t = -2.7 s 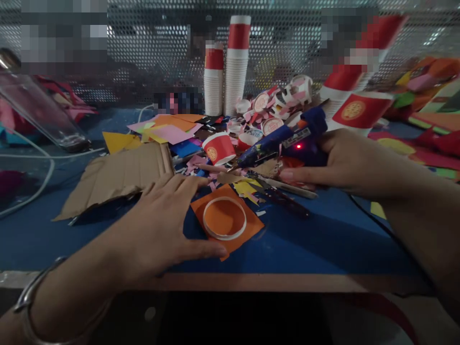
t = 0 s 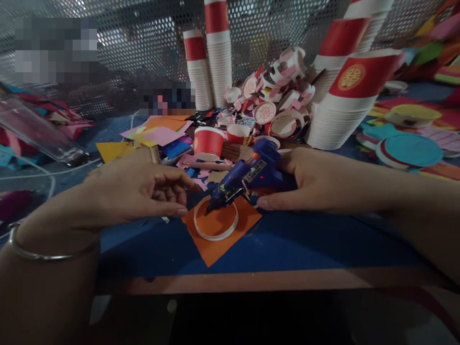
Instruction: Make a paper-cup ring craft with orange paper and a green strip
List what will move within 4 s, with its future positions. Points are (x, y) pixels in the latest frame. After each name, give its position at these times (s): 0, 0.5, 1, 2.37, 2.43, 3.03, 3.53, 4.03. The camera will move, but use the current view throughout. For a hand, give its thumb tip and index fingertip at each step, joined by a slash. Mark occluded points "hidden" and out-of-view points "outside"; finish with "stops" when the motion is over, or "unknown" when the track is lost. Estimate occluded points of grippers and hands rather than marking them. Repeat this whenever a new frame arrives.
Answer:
blue hot glue gun: (250, 172) (238, 188) (234, 186) (238, 177) (240, 174) (245, 159) (253, 130) (241, 131)
left hand: (189, 205)/(197, 193) (202, 225)/(200, 209) (201, 223)/(207, 202) (193, 224)/(199, 202) (190, 210)/(190, 186) unknown

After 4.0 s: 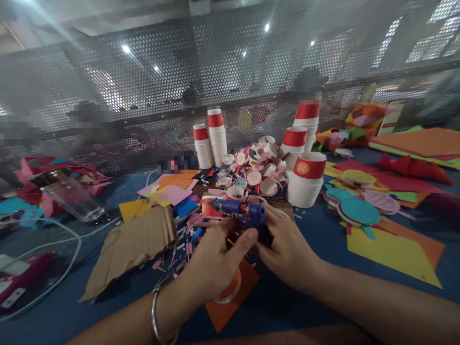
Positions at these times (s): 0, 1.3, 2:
blue hot glue gun: (243, 211) (217, 206) (243, 207)
left hand: (257, 228)/(263, 234) (241, 230)/(236, 213) (254, 251)/(236, 213)
right hand: (247, 233)/(237, 220) (240, 231)/(243, 238) (235, 238)/(241, 238)

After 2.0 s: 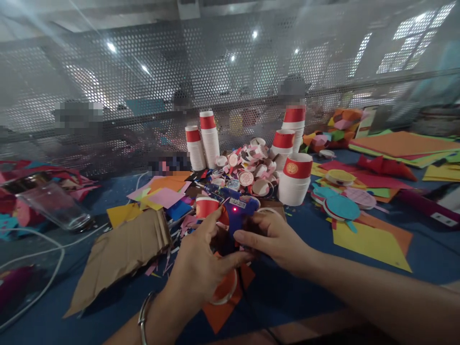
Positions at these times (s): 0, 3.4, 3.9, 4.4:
blue hot glue gun: (238, 208) (235, 193) (235, 193) (237, 189)
right hand: (231, 239)/(237, 239) (240, 213)/(245, 218) (241, 213)/(247, 219) (242, 211)/(249, 218)

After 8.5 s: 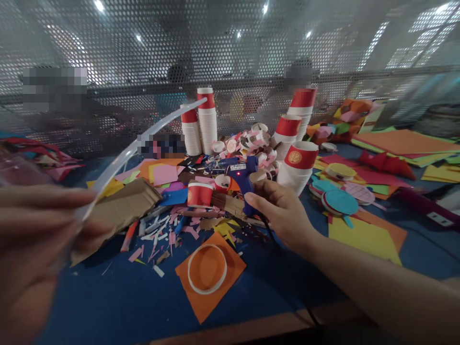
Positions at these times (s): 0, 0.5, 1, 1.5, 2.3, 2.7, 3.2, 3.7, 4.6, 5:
blue hot glue gun: (239, 172) (233, 178) (224, 183) (218, 193) (216, 193) (211, 195) (209, 194) (202, 189) (211, 193) (214, 194)
long translucent glue stick: hidden (345, 141) (301, 190) (334, 218) (317, 207) (315, 206) (314, 208) (331, 220) (346, 202) (349, 201)
right hand: (244, 195)/(249, 198) (237, 202)/(244, 202) (232, 213)/(235, 203) (228, 218)/(230, 208) (225, 215)/(228, 210) (222, 217)/(224, 211) (220, 219)/(221, 211) (232, 214)/(233, 219) (259, 188)/(257, 192) (258, 187)/(257, 196)

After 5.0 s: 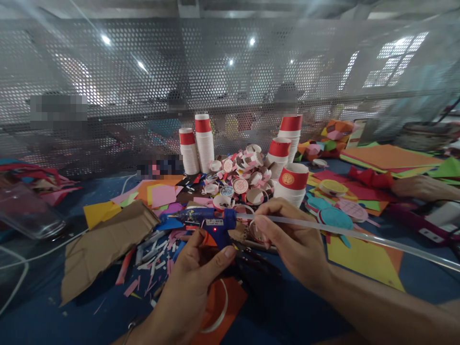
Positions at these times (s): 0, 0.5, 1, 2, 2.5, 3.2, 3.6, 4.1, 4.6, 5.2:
blue hot glue gun: (214, 222) (216, 226) (219, 228) (262, 318) (254, 318) (245, 291) (243, 270) (247, 269) (253, 269) (255, 265)
long translucent glue stick: (341, 232) (342, 230) (352, 228) outside (408, 325) (390, 268) (374, 271) (319, 264) (327, 271) (297, 251)
left hand: (240, 241)/(230, 222) (241, 244)/(229, 220) (241, 255)/(221, 235) outside/(309, 343) outside/(302, 335) (272, 314)/(277, 310) (268, 305)/(265, 284) (274, 295)/(275, 282) (290, 301)/(272, 273) (285, 298)/(273, 283)
right hand: (257, 215)/(256, 224) (259, 214)/(261, 231) (265, 214)/(269, 235) (320, 300)/(354, 344) (296, 289)/(340, 334) (278, 256)/(313, 300) (265, 264)/(286, 293) (254, 304)/(260, 296) (262, 309)/(261, 297) (288, 233)/(286, 247)

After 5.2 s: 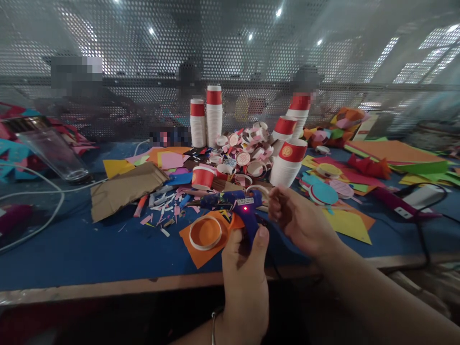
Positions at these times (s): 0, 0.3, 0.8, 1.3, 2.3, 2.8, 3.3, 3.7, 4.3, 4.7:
blue hot glue gun: (244, 204) (236, 203) (257, 209) (279, 217) (255, 202) (254, 194) (258, 195) (260, 173) (250, 162) (251, 163)
orange paper square with white cup ring: (206, 235) (206, 235) (206, 235) (206, 235) (208, 234) (205, 226) (205, 216) (207, 211) (219, 200) (221, 194)
long translucent glue stick: (279, 198) (268, 201) (297, 206) (323, 213) (304, 203) (292, 203) (295, 202) (312, 197) (307, 196) (303, 194)
left hand: (262, 223)/(256, 218) (258, 221)/(254, 223) (273, 232)/(269, 222) (309, 261)/(277, 219) (209, 265)/(222, 205) (202, 236)/(216, 199) (204, 230)/(211, 185) (207, 224)/(202, 181) (213, 208)/(223, 178) (213, 206)/(224, 174)
right hand: (274, 183)/(271, 198) (269, 193)/(270, 203) (260, 227)/(250, 218) (267, 237)/(263, 233) (246, 215)/(259, 232) (247, 204)/(262, 220) (247, 206)/(259, 219) (248, 181)/(253, 195) (234, 170)/(234, 175) (230, 180)/(231, 171)

